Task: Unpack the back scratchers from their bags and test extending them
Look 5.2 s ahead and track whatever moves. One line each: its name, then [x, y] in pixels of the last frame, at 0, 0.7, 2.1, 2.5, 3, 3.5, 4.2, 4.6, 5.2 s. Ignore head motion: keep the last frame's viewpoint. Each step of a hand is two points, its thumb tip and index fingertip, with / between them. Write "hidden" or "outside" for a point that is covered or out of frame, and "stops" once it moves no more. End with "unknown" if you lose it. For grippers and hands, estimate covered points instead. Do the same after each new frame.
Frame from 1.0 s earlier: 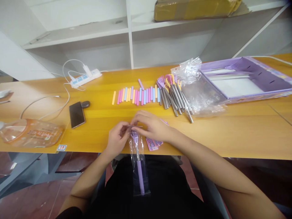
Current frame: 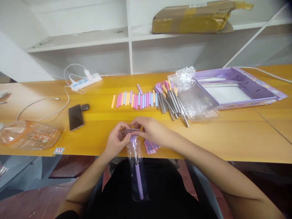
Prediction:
purple back scratcher in clear bag: [137, 164] [266, 39] hidden hidden hidden hidden hidden hidden hidden
yellow handle sleeve: [113, 101] [113, 101] [113, 101] [113, 100] [112, 99] [111, 101] [112, 94] [136, 136] [133, 141]
yellow-claw telescopic back scratcher: hidden hidden hidden hidden hidden [175, 98] [190, 81] [179, 125] [172, 132]
left hand: [132, 132]/[129, 130] [125, 136]/[131, 129] [133, 140]/[137, 143] [118, 99]/[121, 100] [114, 100]/[111, 99] [113, 103]/[111, 104] [111, 98]/[112, 98] [134, 139]/[137, 137] [131, 142]/[135, 140]
right hand: [132, 132]/[134, 128] [229, 68]/[243, 51] [212, 79]/[206, 80] [174, 93]/[176, 97] [168, 98]/[173, 97] [173, 96]/[174, 94] [187, 80]/[185, 82] [181, 122]/[175, 128] [179, 126]/[170, 130]

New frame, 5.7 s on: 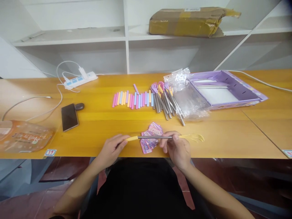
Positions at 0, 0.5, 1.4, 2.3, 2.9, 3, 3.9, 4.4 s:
yellow handle sleeve: [129, 139] [128, 142] [126, 140] [129, 146] hidden hidden [92, 141] [105, 144]
yellow-claw telescopic back scratcher: [168, 137] [162, 140] [145, 138] [144, 144] [138, 155] [139, 155] [163, 136] [155, 138]
left hand: [126, 141]/[131, 138] [127, 142]/[132, 142] [128, 140]/[129, 142] [129, 148]/[130, 138] [134, 160]/[137, 153] [136, 161]/[137, 155] [100, 143]/[98, 141] [102, 145]/[105, 147]
right hand: [174, 134]/[163, 137] [163, 137]/[155, 141] [161, 135]/[164, 148] [159, 139]/[160, 153] [150, 154]/[145, 153] [149, 154]/[144, 153] [235, 134]/[233, 131] [210, 132]/[206, 129]

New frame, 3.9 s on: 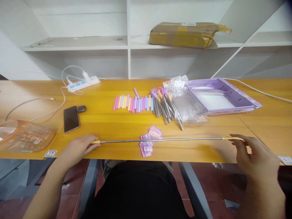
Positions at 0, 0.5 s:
yellow handle sleeve: [94, 142] [106, 146]
yellow-claw telescopic back scratcher: [162, 140] [155, 141]
left hand: [101, 144]/[99, 142] [103, 147]/[105, 149]
right hand: [233, 140]/[230, 137] [208, 138]/[204, 134]

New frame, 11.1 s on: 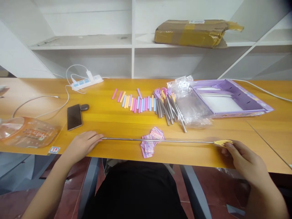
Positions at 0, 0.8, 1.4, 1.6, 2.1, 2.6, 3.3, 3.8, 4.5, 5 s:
yellow-claw telescopic back scratcher: [160, 141] [183, 165] [167, 150] [166, 145] [141, 139] [130, 124] [137, 133] [140, 133] [158, 143] [151, 136]
clear plastic bag: hidden hidden hidden hidden hidden [189, 113] [152, 127] [139, 146] [117, 130] [117, 129]
left hand: [100, 140]/[104, 137] [129, 153]/[130, 150] [110, 147]/[113, 144] [117, 145]/[119, 143] [139, 141]/[140, 140] [127, 129]/[131, 122] [139, 144]/[143, 141] [143, 148]/[144, 152] [119, 125]/[116, 130] [121, 124]/[117, 131]
right hand: [224, 141]/[227, 151] [185, 149]/[182, 149] [224, 145]/[223, 154] [223, 136]/[216, 143] [158, 136]/[155, 127] [181, 113]/[193, 107] [165, 138]/[158, 133] [144, 137]/[142, 136] [154, 146]/[148, 143] [149, 136]/[147, 135]

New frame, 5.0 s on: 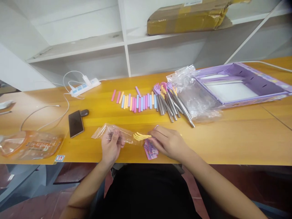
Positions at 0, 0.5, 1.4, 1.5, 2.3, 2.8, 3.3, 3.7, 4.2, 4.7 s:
yellow handle sleeve: hidden hidden [150, 134] [149, 134] [141, 136] [134, 140] [133, 141] [134, 141] [132, 137] [136, 138]
yellow-claw telescopic back scratcher: [153, 137] [152, 136] [138, 134] [136, 133] [125, 135] [119, 134] [120, 131] [127, 128] [124, 125] [129, 126]
clear plastic bag: [116, 134] [126, 135] [121, 136] [119, 133] [119, 135] [114, 131] [114, 126] [124, 124] [123, 124] [124, 119]
left hand: [119, 129]/[117, 135] [124, 132]/[123, 135] [120, 134]/[119, 133] [119, 132]/[119, 132] [119, 133]/[120, 134] [111, 129]/[113, 131] [132, 137]/[133, 145] [143, 147]/[144, 150] [137, 140]/[139, 147] [140, 145]/[142, 152]
right hand: [150, 138]/[149, 136] [150, 139]/[146, 134] [150, 136]/[149, 129] [150, 136]/[153, 137] [149, 139]/[146, 134] [149, 147]/[144, 143] [145, 151]/[141, 141] [142, 155]/[140, 140] [146, 151]/[144, 153] [144, 149]/[142, 147]

